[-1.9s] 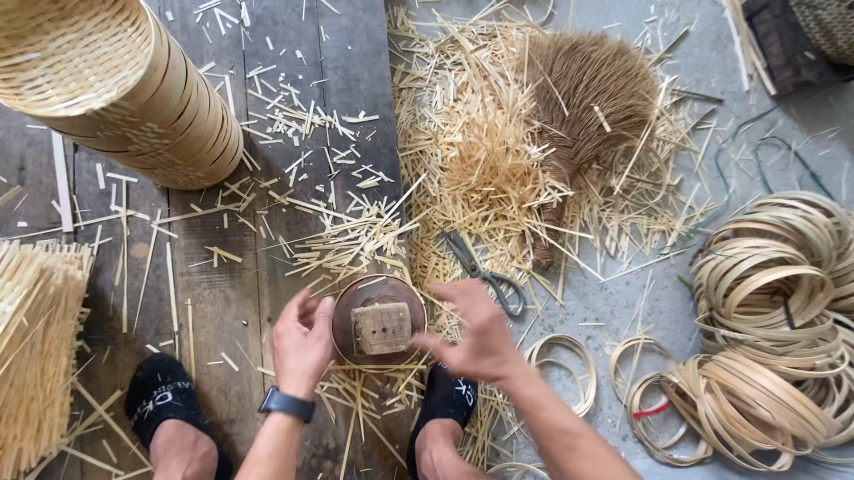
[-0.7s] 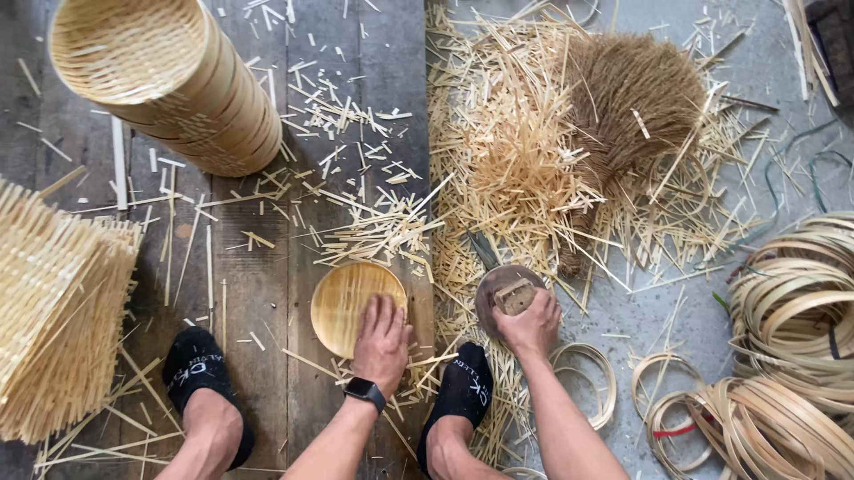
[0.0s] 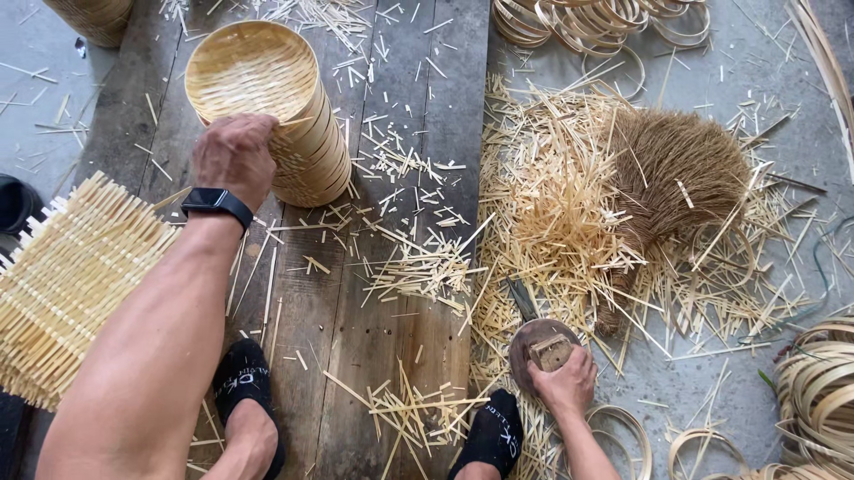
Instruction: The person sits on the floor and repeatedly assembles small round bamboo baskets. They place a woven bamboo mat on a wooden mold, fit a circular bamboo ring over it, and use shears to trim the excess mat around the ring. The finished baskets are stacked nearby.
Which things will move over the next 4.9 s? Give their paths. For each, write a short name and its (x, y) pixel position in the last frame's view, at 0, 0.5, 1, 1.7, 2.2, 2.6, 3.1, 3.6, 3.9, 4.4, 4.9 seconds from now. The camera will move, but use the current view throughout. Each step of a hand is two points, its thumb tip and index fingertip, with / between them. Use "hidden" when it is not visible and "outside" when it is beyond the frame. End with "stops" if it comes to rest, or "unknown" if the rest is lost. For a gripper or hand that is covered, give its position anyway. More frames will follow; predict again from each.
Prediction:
round wooden mold: (544, 353) (546, 350) (548, 346) (423, 341) (423, 338) (411, 337) (411, 337) (411, 337) (411, 337) (411, 337) hidden
woven bamboo mat: (77, 280) (77, 280) (77, 280) (77, 280) (91, 269) (153, 231) (200, 275) (198, 278) (151, 261) (361, 276) (420, 330)
woven bamboo mat: hidden hidden hidden hidden hidden (87, 267) (139, 283) (230, 283) stops
left hand: (255, 128)/(276, 117) (252, 129)/(271, 120) (250, 143)/(271, 128) (396, 318)/(394, 299) (148, 310)/(116, 297) (196, 286)/(188, 274) (219, 358)/(179, 276) (198, 342)/(200, 325) (109, 301)/(100, 293) (317, 370)/(328, 358) (373, 338)/(351, 326)
right hand: (531, 367)/(574, 348) (532, 364)/(578, 342) (533, 361)/(578, 342) (458, 338)/(452, 333) (443, 357)/(442, 377) (466, 350)/(455, 356) (471, 354)/(460, 361) (470, 358)/(460, 365) (471, 358)/(460, 363) (516, 330)/(474, 337) (470, 346)/(478, 348)

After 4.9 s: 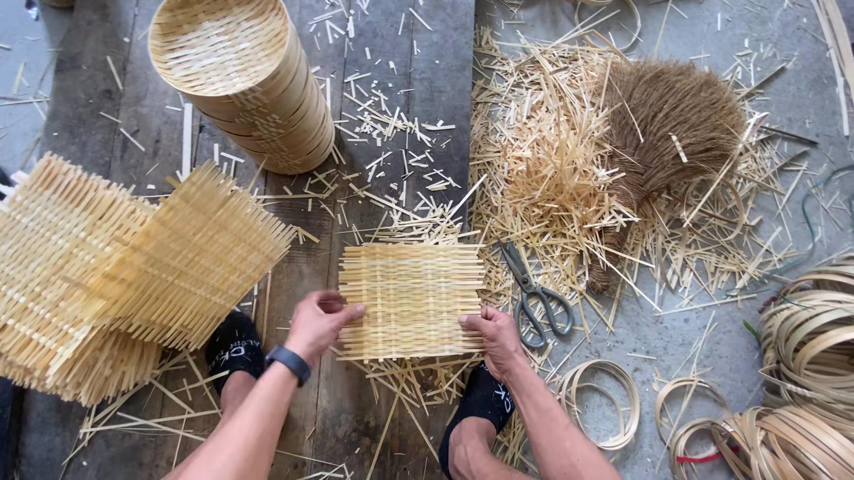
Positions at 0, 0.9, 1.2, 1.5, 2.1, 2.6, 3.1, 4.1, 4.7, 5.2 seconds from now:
bamboo ring: (600, 404) (600, 404) (600, 404) (620, 413) (614, 461) outside (429, 398) (412, 311) (417, 312) (422, 316)
left hand: (362, 310)/(338, 298) (363, 314)/(348, 303) (349, 309)/(298, 289) (346, 298)/(307, 275) (561, 316)/(559, 322) (416, 267)/(433, 347) (365, 274)/(376, 295) (372, 295)/(367, 282) (370, 297)/(365, 291) (373, 302)/(369, 294)
right hand: (460, 316)/(469, 317) (449, 316)/(453, 311) (533, 332)/(543, 324) (574, 437)/(588, 426) (559, 405)/(542, 369) (450, 361)/(444, 341) (508, 288)/(481, 304) (461, 301)/(465, 290) (459, 300)/(462, 297) (463, 303)/(464, 299)

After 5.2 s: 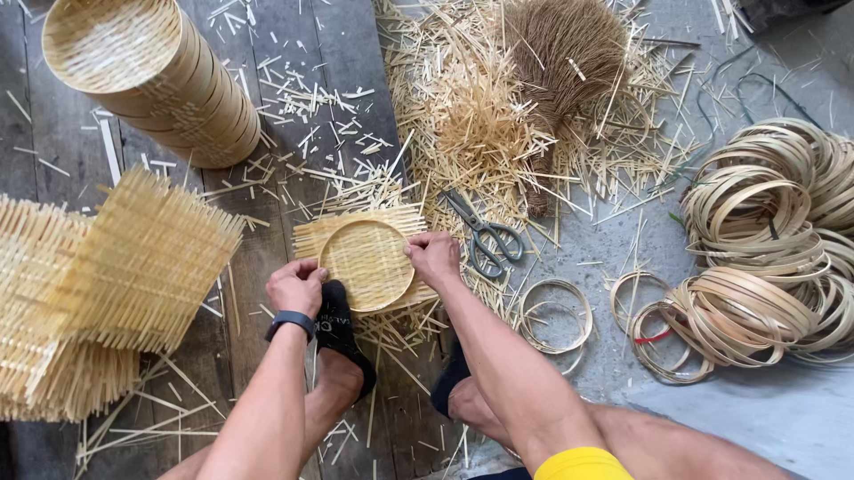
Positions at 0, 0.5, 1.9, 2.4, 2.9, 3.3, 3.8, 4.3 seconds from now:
round wooden mold: hidden hidden hidden hidden hidden (361, 269) (372, 247) (383, 258)
woven bamboo mat: (364, 261) (363, 269) (369, 250) (368, 255) (369, 260) (362, 232) (347, 205) (359, 219)
metal shears: (482, 233) (482, 233) (482, 233) (482, 233) (482, 233) (487, 231) (481, 216) (446, 221)
left hand: (321, 269)/(315, 262) (326, 268)/(317, 257) (357, 212)/(361, 213) (365, 222)/(366, 227) (369, 246)/(363, 226) (368, 323)/(360, 300) (402, 264)/(358, 222) (414, 271)/(358, 234)
right hand: (409, 249)/(410, 246) (404, 255)/(413, 243) (374, 302)/(385, 325) (380, 215)/(380, 237) (477, 184)/(495, 203) (489, 255)/(503, 252) (487, 268)/(494, 258) (454, 272)/(475, 252)

